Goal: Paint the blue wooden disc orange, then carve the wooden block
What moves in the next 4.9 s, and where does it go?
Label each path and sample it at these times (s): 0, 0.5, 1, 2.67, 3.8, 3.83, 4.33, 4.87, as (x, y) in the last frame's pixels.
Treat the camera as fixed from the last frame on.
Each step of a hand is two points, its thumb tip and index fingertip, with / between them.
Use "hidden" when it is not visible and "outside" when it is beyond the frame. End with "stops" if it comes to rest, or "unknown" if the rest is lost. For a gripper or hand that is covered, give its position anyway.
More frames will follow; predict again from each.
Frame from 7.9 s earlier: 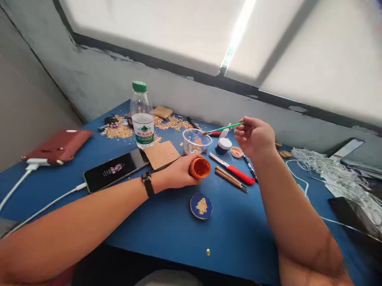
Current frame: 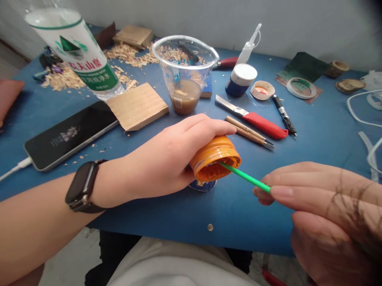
green paintbrush: hidden hidden (292, 206) (305, 214) (307, 219) (304, 219) (302, 215) (292, 217)

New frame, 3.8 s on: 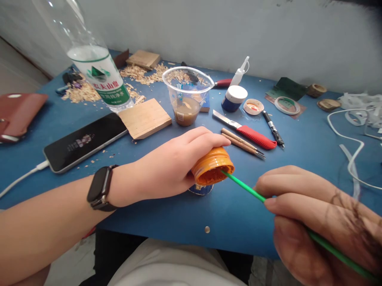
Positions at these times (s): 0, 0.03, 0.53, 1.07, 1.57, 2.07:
green paintbrush: (281, 212) (279, 212) (277, 209) (270, 211) (271, 214) hidden
left hand: (202, 166)/(230, 149) (202, 166)/(230, 149) (202, 176)/(232, 149) (198, 174)/(231, 144) (199, 166)/(231, 147) (201, 168)/(232, 146)
right hand: (260, 228)/(246, 204) (259, 224)/(245, 202) (262, 239)/(243, 206) (260, 238)/(238, 207) (266, 230)/(239, 204) unknown

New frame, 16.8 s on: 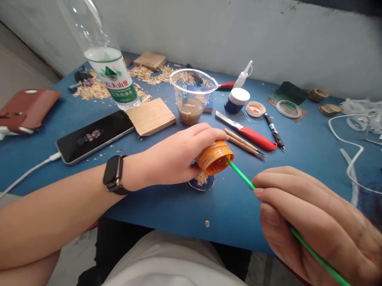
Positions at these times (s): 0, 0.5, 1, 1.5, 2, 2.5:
orange paint jar: (214, 157) (214, 156) (213, 155) (210, 153) (207, 154) (205, 153)
green paintbrush: hidden (283, 210) (295, 185) (297, 172) (285, 190) hidden
left hand: (200, 158)/(229, 141) (201, 157)/(231, 140) (204, 160)/(230, 139) (203, 165)/(220, 146) (198, 162)/(211, 148) (194, 158)/(208, 148)

